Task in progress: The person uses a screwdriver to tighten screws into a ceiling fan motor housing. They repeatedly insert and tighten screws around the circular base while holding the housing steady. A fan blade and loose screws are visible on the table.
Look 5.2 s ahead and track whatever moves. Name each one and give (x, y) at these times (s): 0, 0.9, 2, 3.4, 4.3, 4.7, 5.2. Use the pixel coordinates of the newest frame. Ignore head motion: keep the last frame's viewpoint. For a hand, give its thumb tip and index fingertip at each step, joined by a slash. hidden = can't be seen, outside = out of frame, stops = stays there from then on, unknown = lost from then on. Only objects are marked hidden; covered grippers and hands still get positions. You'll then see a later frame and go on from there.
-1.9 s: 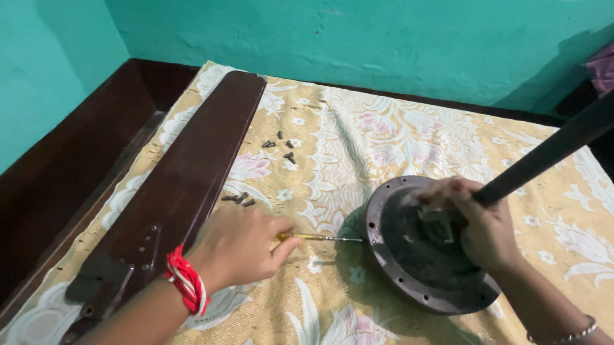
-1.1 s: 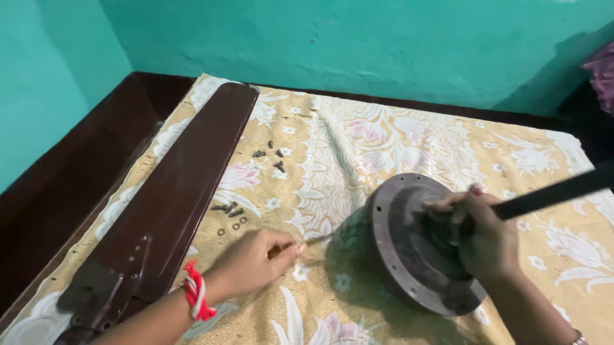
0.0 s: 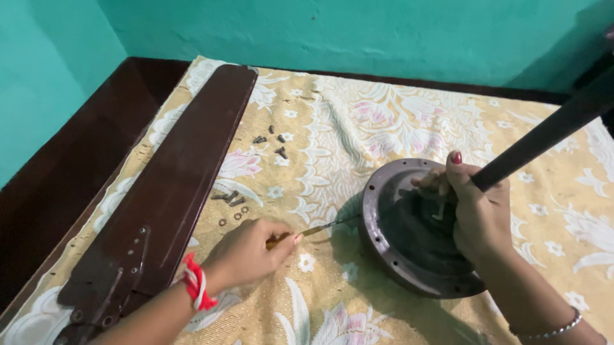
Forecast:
yellow-handled screwdriver: (297, 235) (309, 192) (343, 206) (330, 230) (301, 238) (291, 230) (291, 230)
ceiling fan motor housing with downrod: (430, 222) (433, 205) (463, 198) (456, 193) (446, 188) (451, 180) (437, 183)
left hand: (296, 239)/(290, 253) (315, 196)/(306, 194) (346, 216)/(329, 222) (334, 233)/(323, 238) (325, 238)/(303, 211) (396, 141)/(393, 132) (378, 138)/(385, 135)
right hand: (452, 157)/(448, 193) (479, 136)/(463, 169) (511, 110)/(503, 149) (474, 123)/(471, 158) (521, 153)/(491, 139) (572, 173)/(501, 153) (575, 180)/(504, 162)

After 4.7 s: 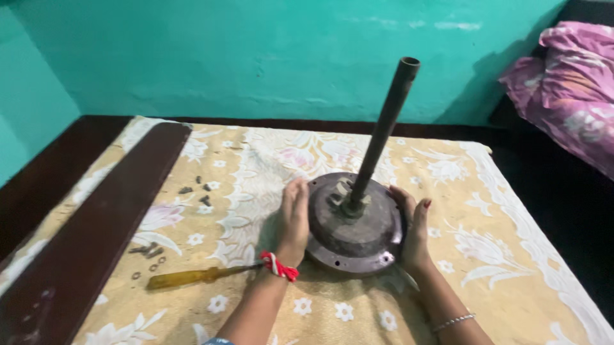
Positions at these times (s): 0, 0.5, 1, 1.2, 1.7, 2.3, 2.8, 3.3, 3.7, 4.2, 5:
yellow-handled screwdriver: (209, 275) (209, 275) (209, 275) (209, 275) (218, 283) (247, 272) (243, 264) (240, 279) (246, 260) (253, 277) (260, 273)
ceiling fan motor housing with downrod: (353, 216) (342, 220) (340, 218) (339, 218) (341, 220) (345, 210) (346, 208) (343, 208) stops
left hand: (302, 187)/(306, 179) (291, 185)/(300, 182) (305, 199)/(292, 193) (297, 172)/(296, 169) (234, 293)/(226, 280) (243, 280)/(250, 262) (228, 280)/(259, 253) (254, 271)/(245, 257) (236, 280)/(247, 252) (247, 289)/(256, 265) (253, 292)/(266, 267)
right hand: (432, 201)/(393, 190) (433, 206)/(394, 197) (409, 192)/(375, 191) (409, 202)/(382, 201) (357, 207)/(366, 171) (364, 149)/(354, 169) (365, 144)/(356, 170) (365, 146)/(353, 167) (366, 145)/(352, 166) (358, 148)/(347, 166) (360, 146)/(349, 166)

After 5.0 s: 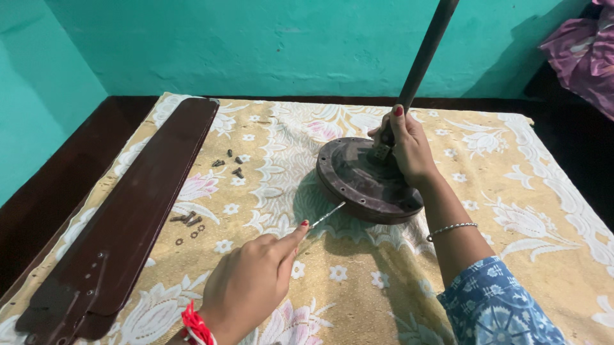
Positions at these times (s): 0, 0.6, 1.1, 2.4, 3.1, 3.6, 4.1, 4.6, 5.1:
yellow-handled screwdriver: (297, 233) (299, 232) (301, 244) (304, 247) (298, 248) (286, 249) (261, 257) (269, 240) (269, 240)
left hand: (291, 251)/(301, 228) (288, 247)/(296, 227) (302, 256)/(309, 234) (302, 260)/(310, 239) (300, 260)/(305, 236) (286, 261)/(290, 238) (272, 269)/(271, 254) (382, 160)/(370, 137) (375, 155)/(372, 141)
right hand: (399, 108)/(385, 130) (397, 109)/(384, 132) (394, 110)/(381, 134) (388, 116)/(374, 138) (376, 118)/(369, 137) (373, 118)/(366, 141) (395, 163)/(392, 138) (392, 177)/(403, 139) (386, 176)/(399, 147)

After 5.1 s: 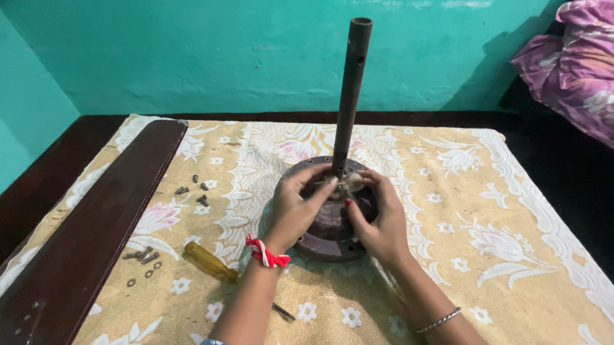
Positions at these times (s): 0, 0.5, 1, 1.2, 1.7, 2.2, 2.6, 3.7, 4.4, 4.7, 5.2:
yellow-handled screwdriver: (230, 275) (230, 275) (230, 275) (230, 275) (230, 275) (258, 274) (276, 287) (204, 275) (216, 290) (236, 271) (230, 271)
left hand: (336, 183)/(335, 167) (328, 174)/(331, 175) (329, 177)/(332, 171) (317, 171)/(318, 165) (282, 246)/(276, 222) (277, 286)/(288, 272) (278, 291)/(300, 274) (213, 279)/(231, 264) (234, 284)/(235, 276) (243, 271)/(251, 258) (244, 273)/(238, 263)
right hand: (350, 204)/(362, 173) (350, 203)/(359, 180) (366, 198)/(367, 173) (364, 208)/(367, 176) (348, 267)/(361, 183) (354, 250)/(361, 184) (372, 205)/(376, 174) (361, 225)/(384, 227) (328, 157)/(327, 164) (339, 151)/(330, 169) (338, 152)/(322, 169)

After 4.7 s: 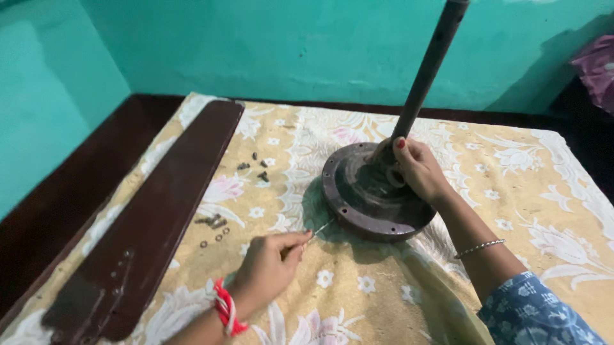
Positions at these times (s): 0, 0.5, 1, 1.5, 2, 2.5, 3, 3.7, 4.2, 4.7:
yellow-handled screwdriver: (296, 245) (289, 246) (289, 238) (294, 245) (308, 274) (310, 274) (307, 266) (295, 230) (314, 245) (313, 233)
ceiling fan motor housing with downrod: (382, 184) (383, 188) (380, 185) (376, 185) (376, 184) (376, 184) (372, 186) (377, 178) (379, 177) (377, 168)
left hand: (301, 247)/(308, 236) (302, 248)/(293, 240) (299, 239)/(280, 266) (303, 248)/(281, 250) (312, 280)/(296, 275) (312, 279)/(301, 290) (320, 272)/(306, 297) (299, 234)/(296, 235) (312, 253)/(315, 261) (311, 236)/(317, 250)
right hand: (400, 144)/(386, 162) (404, 144)/(382, 160) (418, 143)/(389, 156) (395, 143)/(381, 158) (394, 141)/(379, 158) (395, 138)/(378, 158) (394, 136)/(379, 158) (392, 126)/(380, 146) (405, 130)/(388, 148) (414, 128)/(392, 146)

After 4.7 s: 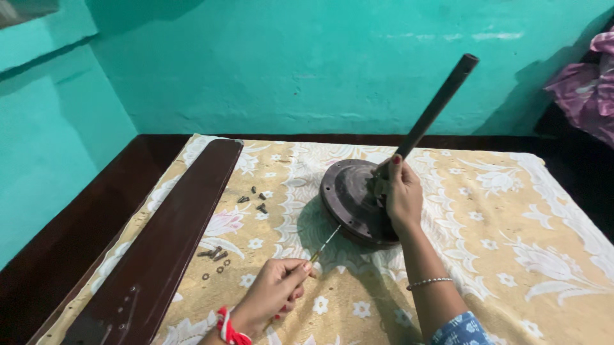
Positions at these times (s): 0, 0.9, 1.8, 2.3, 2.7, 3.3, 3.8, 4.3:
yellow-handled screwdriver: (310, 263) (271, 281) stops
ceiling fan motor housing with downrod: (367, 196) (371, 205) (371, 215) (373, 217) (366, 216) stops
left hand: (309, 266)/(315, 279) (381, 231)/(342, 171) (395, 215)/(382, 170) (388, 215)/(378, 178) (383, 206)/(366, 188) (379, 214)/(369, 191) (371, 215)/(365, 185) (380, 212)/(355, 194)
right hand: (397, 157)/(380, 175) (383, 129)/(379, 150) (396, 243)/(415, 164) (395, 280)/(430, 195) (389, 277)/(418, 201) (390, 279)/(425, 199) (388, 276)/(434, 191) (386, 276)/(431, 193)

